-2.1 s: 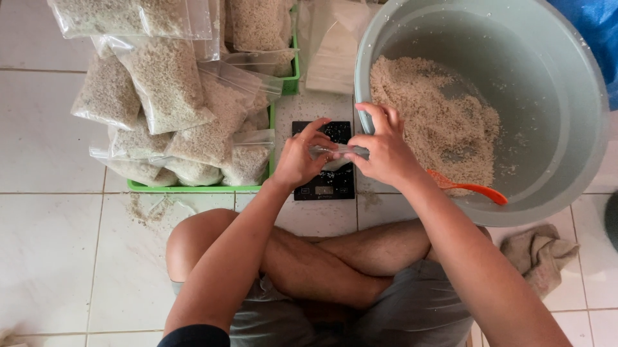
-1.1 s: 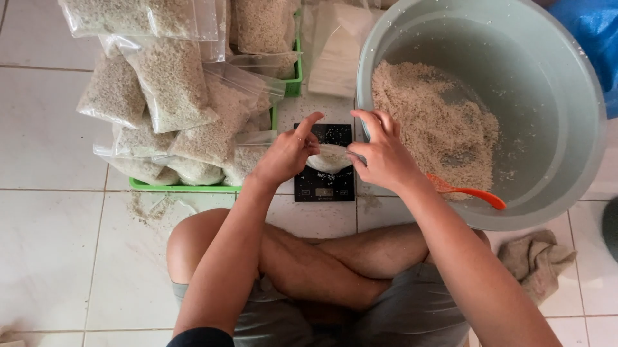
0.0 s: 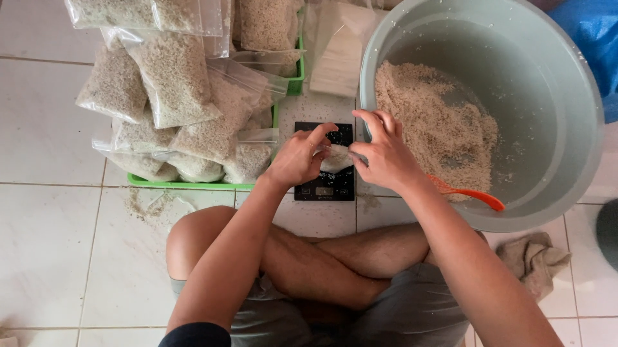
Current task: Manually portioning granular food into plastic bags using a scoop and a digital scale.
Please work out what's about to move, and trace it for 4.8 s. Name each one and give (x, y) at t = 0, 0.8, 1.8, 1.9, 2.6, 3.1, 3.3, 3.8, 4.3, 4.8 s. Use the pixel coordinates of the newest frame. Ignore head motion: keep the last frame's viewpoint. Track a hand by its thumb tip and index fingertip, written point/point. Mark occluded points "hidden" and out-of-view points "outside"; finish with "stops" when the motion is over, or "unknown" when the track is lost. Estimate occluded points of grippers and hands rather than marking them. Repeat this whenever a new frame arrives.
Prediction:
left hand: (325, 155)/(334, 128) (332, 159)/(336, 132) (327, 149)/(341, 130) (324, 150)/(344, 128) (333, 155)/(349, 134) (322, 154)/(333, 132) (322, 153)/(332, 133) (331, 158)/(338, 138) (324, 144)/(328, 127) (311, 141)/(316, 125)

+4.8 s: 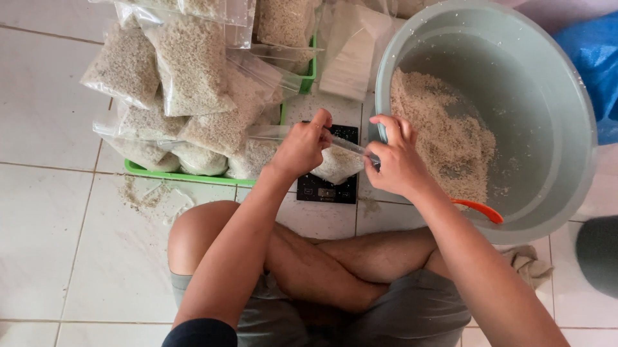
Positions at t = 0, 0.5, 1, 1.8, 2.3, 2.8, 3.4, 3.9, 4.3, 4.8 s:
clear zip bag of grains: (339, 163) (337, 163) (338, 174) (355, 171) (364, 165) (364, 163) (360, 171) (347, 172) (56, 168) (82, 147)
left hand: (323, 143)/(329, 127) (323, 144)/(326, 125) (320, 160)/(325, 155) (334, 167)/(340, 165) (346, 160)/(352, 155) (347, 160)/(355, 153) (342, 169)/(355, 156) (316, 178)/(333, 157) outside (64, 155)/(53, 140)
right hand: (366, 160)/(370, 154) (370, 159)/(375, 157) (373, 165)/(374, 164) (378, 169)/(381, 166) (385, 159)/(386, 156) (384, 158)/(384, 153) (378, 164)/(382, 151) (358, 194)/(383, 137) (364, 178)/(388, 131) (374, 156)/(392, 125)

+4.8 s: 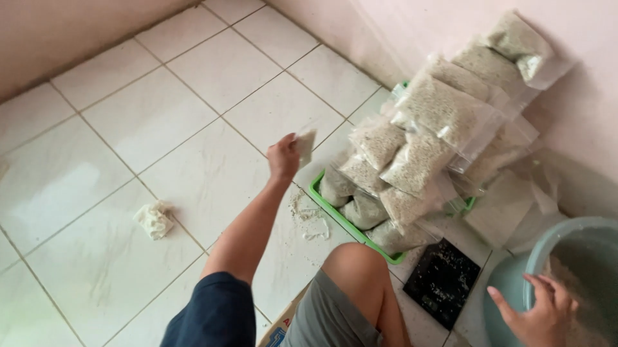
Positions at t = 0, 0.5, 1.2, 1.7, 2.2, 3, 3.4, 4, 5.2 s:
clear zip bag of grains: (304, 147) (336, 149) (327, 152) (332, 144) (332, 148) hidden hidden hidden hidden
left hand: (293, 146)/(295, 135) (328, 154)/(332, 146) (310, 174)/(316, 141) (325, 162)/(327, 136) (317, 145)/(326, 139) (419, 198)/(426, 189) (452, 233)/(467, 223) (472, 221)/(485, 209) (493, 219)/(495, 216)

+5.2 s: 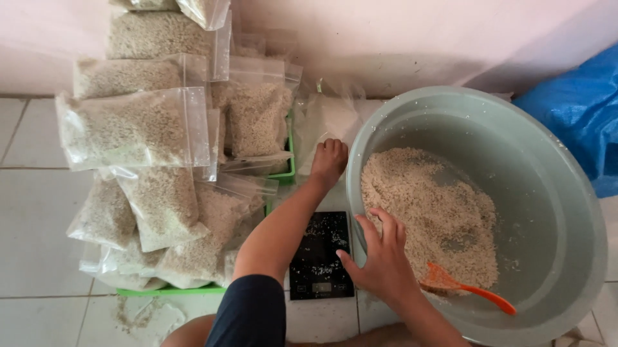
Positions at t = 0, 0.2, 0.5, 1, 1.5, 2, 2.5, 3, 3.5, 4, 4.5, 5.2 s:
clear zip bag: (330, 130) (324, 148) (312, 199) (323, 244) (319, 267) (306, 255) (316, 261) (309, 268) (307, 265) (310, 266) (312, 266) (312, 259)
left hand: (339, 154)/(338, 150) (335, 171)/(333, 166) (317, 216)/(315, 216) (317, 258)/(319, 256) (333, 270)/(271, 245) (344, 265)/(267, 236) (345, 266)/(287, 235) (342, 267)/(288, 241) (338, 264)/(290, 239) (345, 278)/(290, 243) (336, 268)/(300, 245) (338, 271)/(295, 237)
right hand: (342, 253)/(358, 217) (342, 254)/(359, 217) (341, 258)/(359, 220) (342, 272)/(351, 246) (344, 259)/(348, 254) (336, 266)/(335, 263) (335, 265)/(332, 250) (324, 279)/(320, 263) (323, 274)/(313, 253) (326, 255)/(331, 258) (321, 246)/(327, 242) (421, 242)/(420, 227)

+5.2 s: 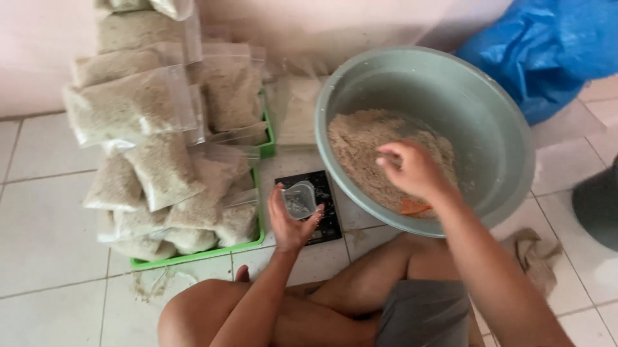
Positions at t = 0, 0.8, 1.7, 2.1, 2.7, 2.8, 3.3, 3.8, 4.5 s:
clear zip bag: (299, 200) (377, 137) (397, 141) (415, 141) (415, 140) (412, 141) (406, 144) stops
orange plastic scoop: (421, 207) (455, 182) (439, 176) (489, 135) (459, 125) (467, 120) (444, 143) (415, 154) (466, 116)
left hand: (324, 208)/(282, 184) (400, 164)/(362, 101) (414, 169)/(394, 117) (429, 170)/(400, 121) (433, 162)/(392, 127) (428, 161)/(391, 127) (427, 162)/(389, 129) stops
right hand: (384, 164)/(383, 153) (465, 175)/(468, 182) (451, 175)/(448, 183) (515, 142)/(507, 139) (467, 134)/(468, 132) (475, 133)/(478, 133) (454, 151)/(454, 154) (419, 157)/(424, 167) (477, 131)/(472, 126)

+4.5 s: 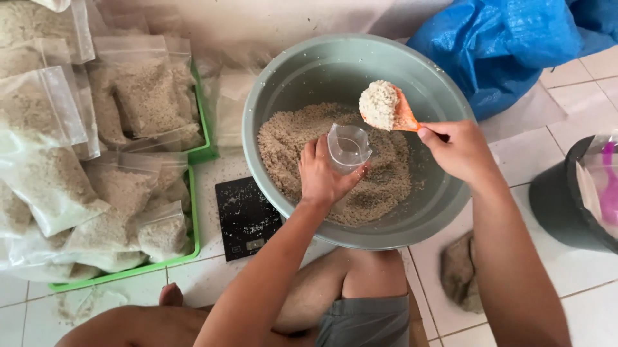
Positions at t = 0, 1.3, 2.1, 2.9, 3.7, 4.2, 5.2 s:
clear zip bag: (349, 148) (341, 166) (342, 161) (345, 161) (346, 166) (345, 159) (346, 159)
orange plastic scoop: (408, 120) (383, 171) (400, 139) (393, 150) (362, 162) (381, 141) (393, 147)
left hand: (368, 169)/(328, 136) (362, 188)/(324, 152) (362, 187)/(324, 150) (364, 182)/(324, 146) (367, 189)/(329, 153) (366, 183)/(329, 150) (367, 181)/(320, 139)
right hand: (424, 134)/(419, 128) (389, 174)/(395, 176) (416, 154)/(411, 148) (410, 165)/(406, 155) (372, 165)/(374, 172) (397, 158)/(393, 156) (416, 166)/(408, 155)

